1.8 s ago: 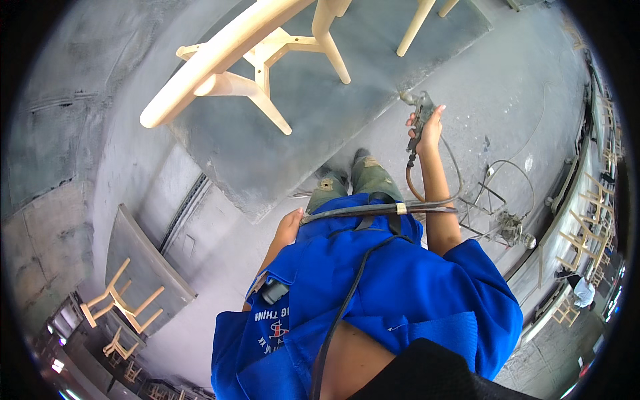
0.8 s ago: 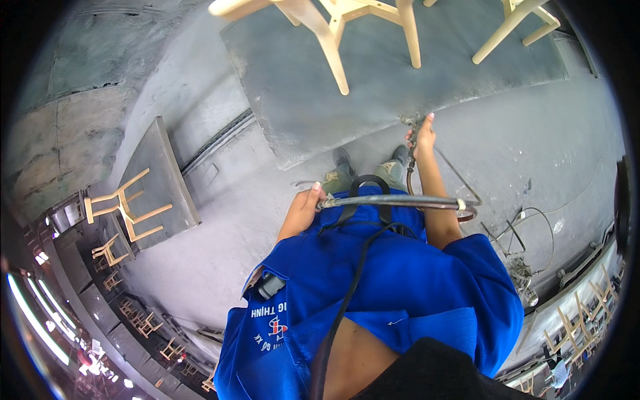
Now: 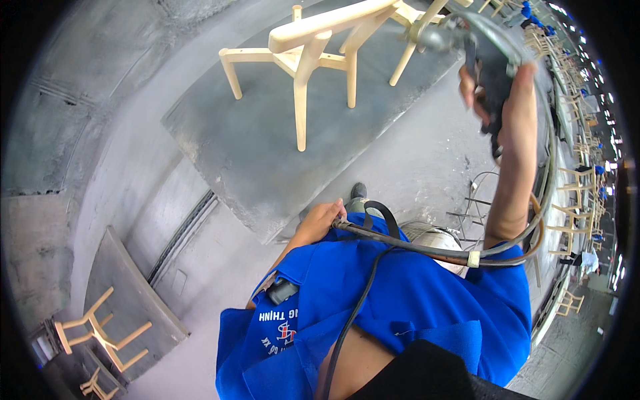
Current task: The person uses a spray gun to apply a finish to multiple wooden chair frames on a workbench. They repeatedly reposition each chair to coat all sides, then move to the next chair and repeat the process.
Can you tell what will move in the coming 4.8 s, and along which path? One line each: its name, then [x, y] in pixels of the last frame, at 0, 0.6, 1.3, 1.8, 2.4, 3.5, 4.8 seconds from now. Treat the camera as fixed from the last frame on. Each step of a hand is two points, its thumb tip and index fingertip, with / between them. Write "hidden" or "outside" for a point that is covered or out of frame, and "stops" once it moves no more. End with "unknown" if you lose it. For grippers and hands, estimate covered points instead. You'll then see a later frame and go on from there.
metal spray gun with hoses: [482, 65] [443, 151] [437, 151] [459, 86] [417, 92] [412, 99] [321, 122]
light wooden chair frame: [298, 58] [301, 58] [321, 79] [296, 54] stops
left hand: [338, 200]/[341, 220] [292, 69]/[267, 47] [400, 103]/[386, 59] [355, 144]/[346, 135] [352, 218]/[344, 228] [384, 195]/[376, 197] [332, 200]/[328, 208]
right hand: [528, 64]/[470, 71] [462, 156]/[444, 139] [434, 160]/[431, 161] [458, 100]/[465, 87] [421, 83]/[412, 91] [412, 94]/[404, 102] [335, 111]/[314, 123]

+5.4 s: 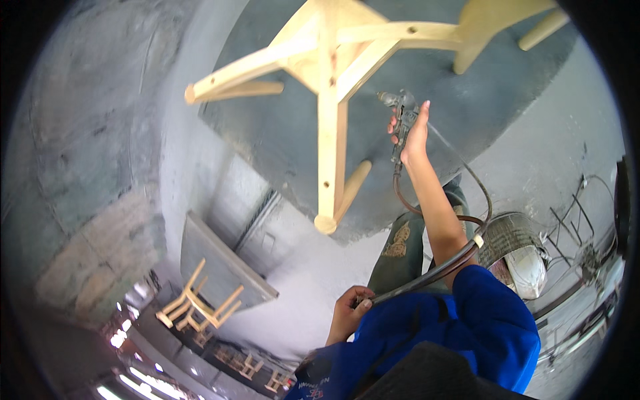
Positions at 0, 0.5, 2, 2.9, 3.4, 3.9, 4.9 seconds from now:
metal spray gun with hoses: [405, 112] [443, 95] [488, 278] hidden hidden hidden hidden
light wooden chair frame: [328, 45] [328, 45] [288, 90] [376, 225] hidden outside hidden
left hand: [372, 299]/[370, 292] [368, 287]/[363, 280] [359, 166]/[341, 151] [432, 169]/[426, 171] [422, 209]/[420, 192] [359, 216]/[362, 202] [416, 186]/[371, 154]
right hand: [431, 102]/[394, 110] [470, 108]/[430, 88] [470, 296]/[474, 274] unknown

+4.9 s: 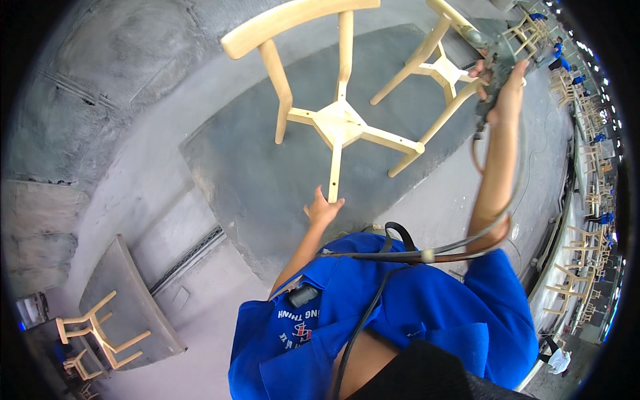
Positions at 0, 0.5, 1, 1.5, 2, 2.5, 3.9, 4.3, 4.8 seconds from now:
metal spray gun with hoses: [497, 64] [434, 125] [403, 162] [408, 209] [367, 155] [373, 161] [475, 142] [466, 200] [445, 199]
light wooden chair frame: [339, 123] [359, 120] [362, 119] [361, 90] [321, 79] [321, 74] [316, 80] [301, 75] [344, 97]
left hand: [343, 202]/[319, 187] [335, 203]/[315, 188] [332, 202]/[313, 186] [325, 154]/[301, 148] [296, 107]/[264, 95] [293, 108]/[269, 91] [293, 116]/[274, 101] [269, 98]/[256, 93] [354, 161]/[348, 145]
right hand: [519, 59]/[479, 54] [457, 118]/[424, 123] [416, 148]/[395, 161] [409, 206]/[405, 217] [382, 145]/[360, 153] [380, 148]/[365, 162] [488, 132]/[469, 132] [471, 195]/[459, 202] [447, 202]/[439, 209]

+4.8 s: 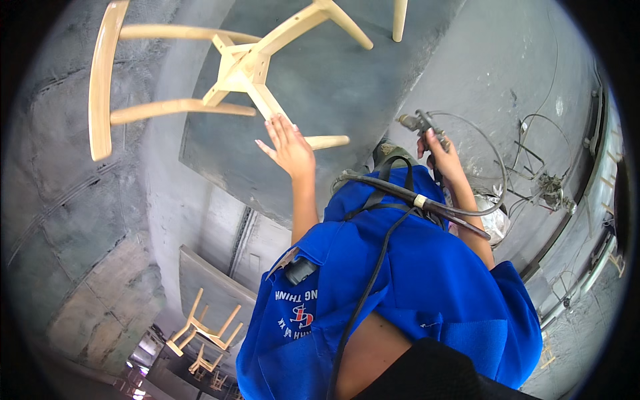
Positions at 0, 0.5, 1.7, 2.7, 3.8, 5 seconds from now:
metal spray gun with hoses: [426, 126] [372, 95] [330, 184] [240, 176] [362, 224] [527, 76]
light wooden chair frame: [400, 18] [400, 18] [400, 18] [400, 18] [400, 18] outside
left hand: [292, 128]/[277, 115] [293, 185]/[292, 179] [318, 258]/[316, 258] [307, 252]/[308, 250] [316, 241]/[315, 232] unknown
right hand: [427, 132]/[422, 140] [375, 110]/[376, 98] [329, 190]/[335, 180] [242, 185]/[243, 171] [357, 233]/[362, 227] [526, 78]/[519, 80]

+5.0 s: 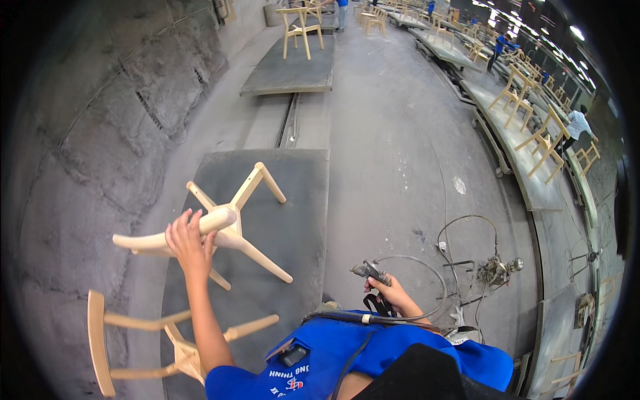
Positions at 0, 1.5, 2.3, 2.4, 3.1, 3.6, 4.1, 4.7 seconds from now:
metal spray gun with hoses: [371, 273] [285, 126] [328, 167] [320, 168] [220, 193] [240, 198] [241, 161] [234, 152]
light wooden chair frame: [226, 228] [228, 169] [189, 176] [182, 188] [165, 203] [166, 187] [169, 174] [171, 171]
left hand: [212, 228]/[198, 208] [150, 100]/[137, 111] [188, 181]/[163, 193] [224, 202]/[212, 214] [226, 206]/[222, 216] [220, 207]/[217, 217] stops
right hand: [369, 279]/[367, 283] [291, 116]/[283, 133] [328, 162]/[326, 166] [320, 164]/[318, 168] [220, 186]/[221, 193] [243, 190]/[238, 199] [244, 153]/[236, 165] [233, 152]/[233, 152]

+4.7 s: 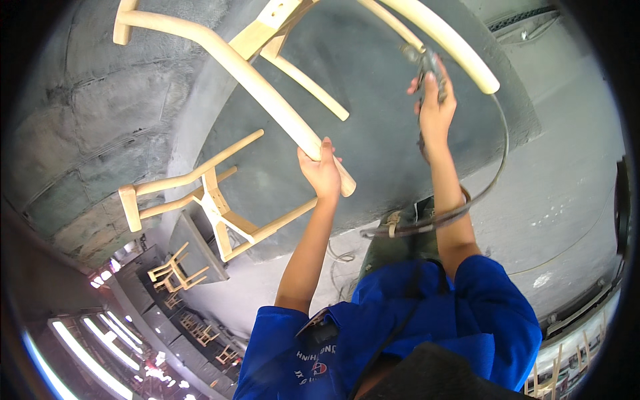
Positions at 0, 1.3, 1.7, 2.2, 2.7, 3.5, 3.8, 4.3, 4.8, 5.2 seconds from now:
metal spray gun with hoses: [428, 68] [87, 250] hidden hidden [575, 263] [507, 219] [469, 215] [462, 239] outside hidden
light wooden chair frame: [278, 18] [314, 33] [345, 32] [369, 47] [393, 44] stops
left hand: [326, 138]/[319, 142] [394, 184]/[373, 168] [409, 189]/[405, 173] [407, 175]/[392, 164] [382, 178]/[385, 174] [360, 274]/[359, 275] [343, 279]/[342, 282] [338, 283]/[338, 284] [357, 296]/[358, 294] [356, 297]/[358, 300]
right hand: [425, 74]/[428, 59] [135, 271]/[63, 251] unknown

